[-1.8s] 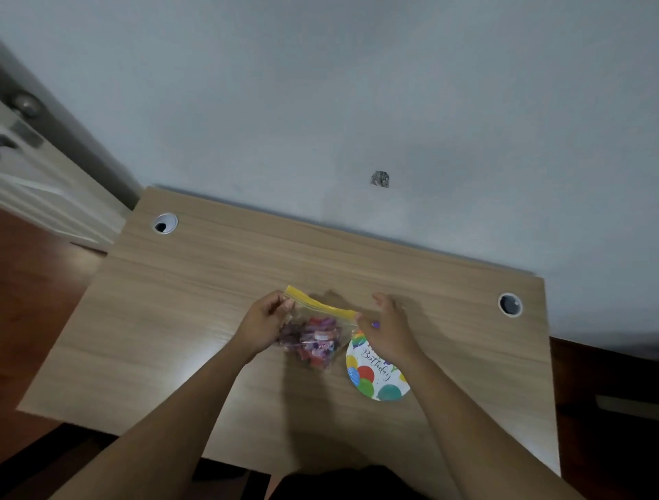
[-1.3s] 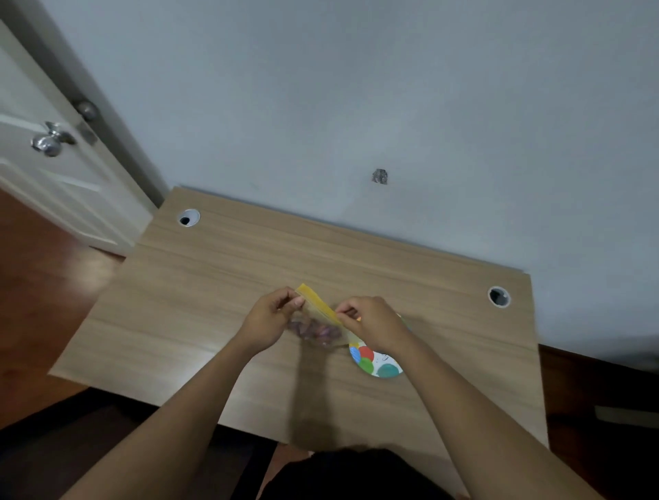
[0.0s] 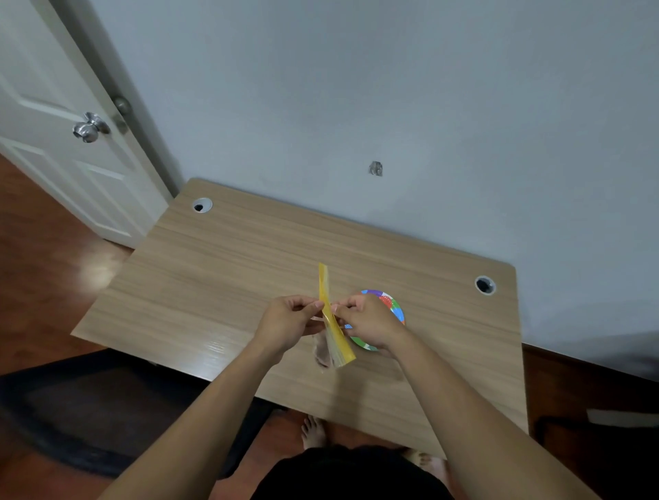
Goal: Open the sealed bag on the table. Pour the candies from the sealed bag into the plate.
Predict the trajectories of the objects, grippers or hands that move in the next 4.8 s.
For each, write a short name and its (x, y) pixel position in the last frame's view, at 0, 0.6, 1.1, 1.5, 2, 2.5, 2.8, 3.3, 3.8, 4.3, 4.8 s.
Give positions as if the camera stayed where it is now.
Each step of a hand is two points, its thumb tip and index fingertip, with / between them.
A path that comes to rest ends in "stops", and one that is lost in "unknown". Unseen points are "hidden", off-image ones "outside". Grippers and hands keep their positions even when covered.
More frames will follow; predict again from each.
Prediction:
clear zip bag with yellow seal: (331, 322) (339, 322) (341, 326) (341, 320) (342, 318) (373, 315) (379, 317) (385, 336) (376, 349) (375, 353) (376, 356)
bunch of wrapped candies: (324, 350) (339, 354) (341, 341) (340, 317) (345, 317) (365, 331) (379, 342) (381, 356) (373, 365) stops
left hand: (319, 304)/(323, 310) (331, 308)/(337, 317) (323, 317)/(314, 327) (299, 321)/(296, 330) (290, 309)/(302, 299) (335, 308)/(348, 314) (346, 298)/(358, 309) (377, 323)/(380, 325) (364, 337)/(366, 348) (362, 342)/(362, 353) (363, 346)/(367, 354)
right hand: (335, 309)/(331, 314) (344, 314)/(343, 318) (362, 318)/(360, 319) (375, 298)/(377, 301) (366, 289)/(367, 289) (393, 280)/(389, 288) (460, 286)/(415, 300) (393, 344)/(391, 341) (388, 354)/(387, 363) (390, 359)/(386, 364) (394, 365)/(387, 368)

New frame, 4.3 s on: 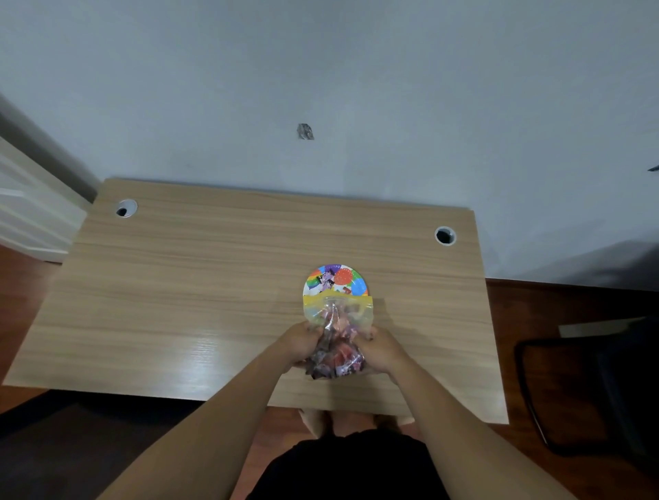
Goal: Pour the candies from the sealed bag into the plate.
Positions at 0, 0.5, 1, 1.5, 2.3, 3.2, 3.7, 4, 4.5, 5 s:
clear zip bag with yellow seal: (337, 334) (338, 337) (339, 339) (338, 339) (339, 336) (340, 330) (341, 337) (341, 335) (343, 323) (345, 278)
bunch of wrapped candies: (336, 347) (337, 343) (337, 339) (336, 333) (335, 315) (334, 296) stops
left hand: (321, 326)/(324, 337) (322, 331)/(329, 337) (320, 331)/(324, 340) (325, 339)/(320, 340) (318, 331)/(317, 333) (320, 332)/(322, 330) (319, 319)/(325, 327) (320, 320)/(322, 329) (307, 297)/(314, 307) (303, 257)/(305, 258)
right hand: (353, 337)/(351, 342) (358, 342)/(352, 346) (358, 340)/(358, 348) (358, 338)/(356, 342) (354, 340)/(356, 336) (353, 333)/(356, 333) (356, 328)/(356, 339) (357, 330)/(354, 334) (362, 314)/(358, 320) (370, 279)/(369, 277)

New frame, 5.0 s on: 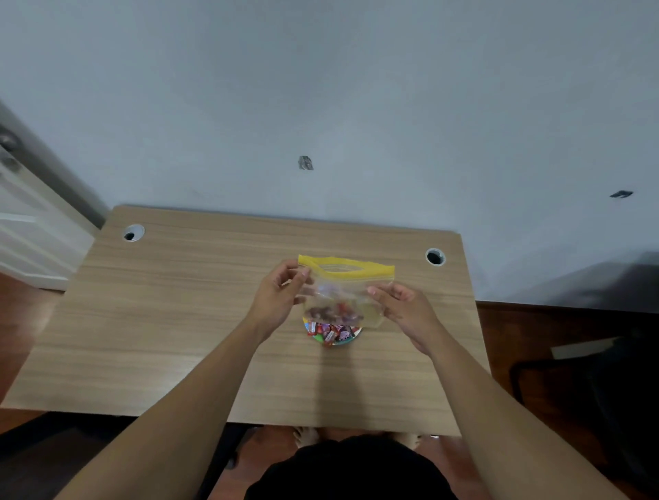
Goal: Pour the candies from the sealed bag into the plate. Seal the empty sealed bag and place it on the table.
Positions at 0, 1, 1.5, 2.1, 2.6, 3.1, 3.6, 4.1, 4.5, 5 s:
clear zip bag with yellow seal: (345, 292) (307, 235) (298, 242) (290, 242) (282, 229) (278, 238) (266, 254) (242, 307) (238, 299) (247, 288)
left hand: (306, 273)/(308, 274) (293, 215)/(288, 221) (277, 208)/(274, 207) (263, 204)/(259, 210) (232, 197)/(230, 203) (225, 207)/(222, 210) (211, 228)/(211, 233) (186, 281)/(187, 283) (183, 277)/(178, 267) (277, 301)/(280, 298)
right hand: (367, 291)/(366, 291) (298, 225)/(306, 200) (280, 210)/(292, 212) (270, 207)/(288, 212) (293, 213)/(304, 218) (304, 223)/(321, 230) (291, 237)/(313, 241) (268, 292)/(275, 292) (279, 284)/(276, 276) (362, 302)/(366, 300)

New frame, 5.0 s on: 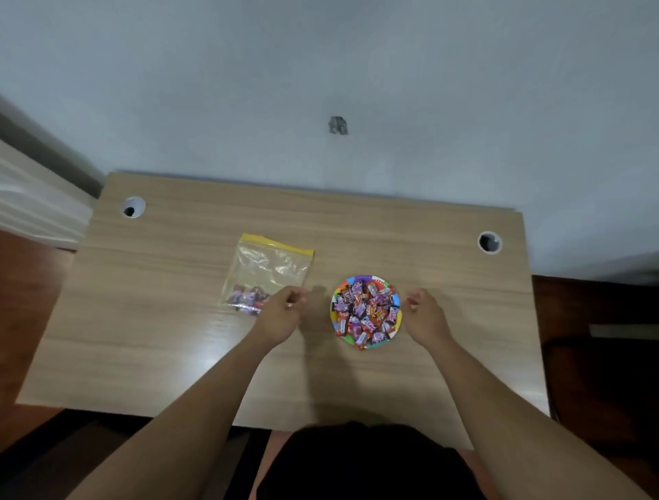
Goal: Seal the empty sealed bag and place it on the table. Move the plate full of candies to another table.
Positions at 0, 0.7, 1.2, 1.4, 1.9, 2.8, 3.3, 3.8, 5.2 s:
colorful birthday paper plate: (366, 311) (368, 312) (401, 327) (431, 345) (555, 471) outside outside outside outside
bunch of wrapped candies: (366, 311) (368, 312) (403, 329) (434, 348) (563, 481) outside outside outside outside
left hand: (302, 302)/(305, 298) (334, 316)/(337, 314) (364, 326)/(365, 324) (395, 341)/(395, 339) (507, 457)/(514, 461) outside outside outside outside
right hand: (403, 305)/(406, 300) (403, 324)/(401, 323) (442, 347)/(437, 345) (475, 372)/(470, 368) outside outside outside outside outside

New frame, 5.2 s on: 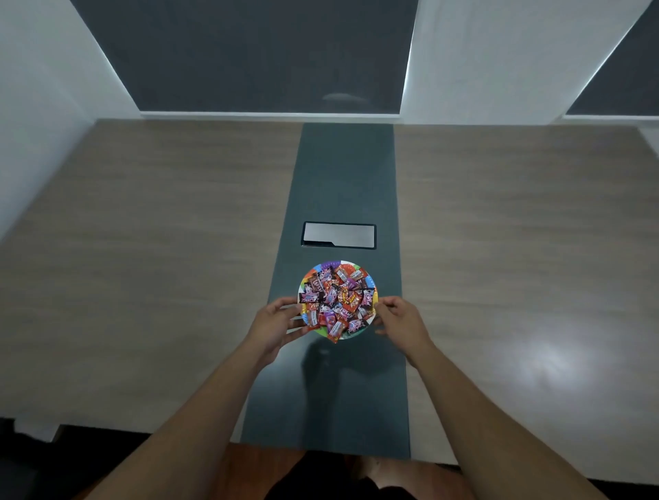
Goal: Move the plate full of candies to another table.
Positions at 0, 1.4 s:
colorful birthday paper plate: (338, 300) (338, 235)
bunch of wrapped candies: (338, 301) (338, 235)
left hand: (302, 308)/(303, 304) (313, 237)/(313, 238)
right hand: (377, 304)/(375, 308) (364, 238)/(362, 242)

